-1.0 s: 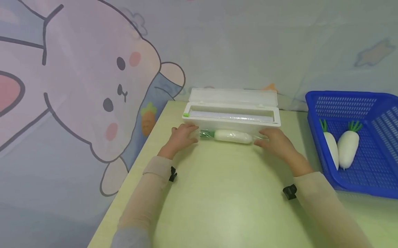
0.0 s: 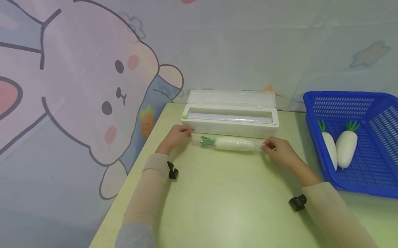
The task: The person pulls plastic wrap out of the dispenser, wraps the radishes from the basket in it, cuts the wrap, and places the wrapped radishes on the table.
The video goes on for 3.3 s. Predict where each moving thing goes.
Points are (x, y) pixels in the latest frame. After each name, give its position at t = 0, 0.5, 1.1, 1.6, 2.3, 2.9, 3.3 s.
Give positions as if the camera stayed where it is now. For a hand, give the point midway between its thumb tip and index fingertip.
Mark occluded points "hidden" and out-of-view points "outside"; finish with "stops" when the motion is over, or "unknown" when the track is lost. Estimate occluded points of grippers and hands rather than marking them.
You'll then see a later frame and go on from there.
plastic-wrapped white radish: (229, 143) (231, 147) (229, 148) (214, 188) (232, 163) (261, 159) hidden
left hand: (192, 131) (197, 138) (197, 131) (213, 145) (206, 141) (224, 137) unknown
right hand: (257, 146) (256, 154) (251, 165) (220, 218) (256, 174) (283, 167) unknown

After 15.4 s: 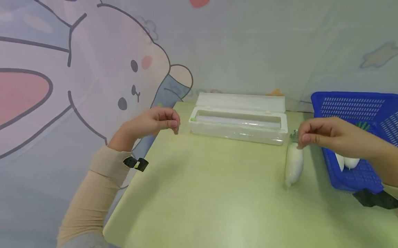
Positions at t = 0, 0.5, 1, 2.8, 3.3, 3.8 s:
white radish with green top: (351, 162) (351, 162) (351, 162) (351, 162) (351, 162) (348, 138)
clear plastic wrap sheet: (238, 132) (235, 158) (232, 162) stops
left hand: (178, 127) (182, 166) (189, 176) stops
right hand: (294, 139) (277, 189) (264, 198) unknown

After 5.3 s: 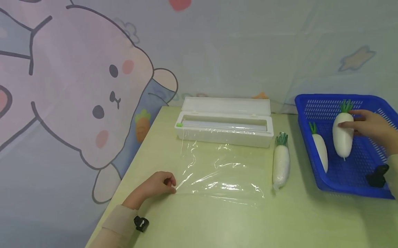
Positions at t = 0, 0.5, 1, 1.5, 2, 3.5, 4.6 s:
white radish with green top: (343, 132) (327, 105) (247, 124) (212, 173) (214, 177) (218, 176) (218, 176)
clear plastic wrap sheet: (221, 169) (221, 168) (221, 168) (222, 165) (221, 164) (221, 166) (222, 157)
left hand: (175, 185) (175, 184) (175, 184) (174, 184) (174, 184) (175, 184) (179, 165)
right hand: (334, 116) (318, 87) (239, 116) (202, 167) (204, 172) (242, 200) (251, 179)

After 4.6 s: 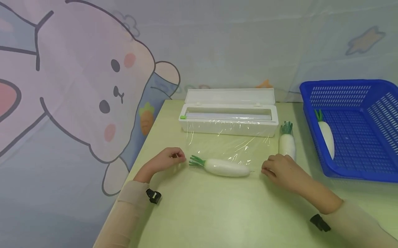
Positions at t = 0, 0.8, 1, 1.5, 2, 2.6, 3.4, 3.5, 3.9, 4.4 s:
white radish with green top: (223, 167) (223, 167) (223, 167) (223, 167) (222, 167) (223, 160) (225, 150) (225, 149) (225, 146) (226, 142)
clear plastic wrap sheet: (226, 149) (227, 148) (226, 148) (226, 148) (227, 147) (228, 142) (227, 137) (227, 136) (227, 135) (228, 132)
left hand: (184, 158) (188, 158) (187, 159) (188, 155) (204, 167) (208, 159) (213, 148) (213, 147) (212, 144) (214, 139)
right hand: (257, 170) (258, 169) (255, 169) (255, 156) (231, 173) (232, 161) (232, 151) (233, 149) (234, 145) (236, 141)

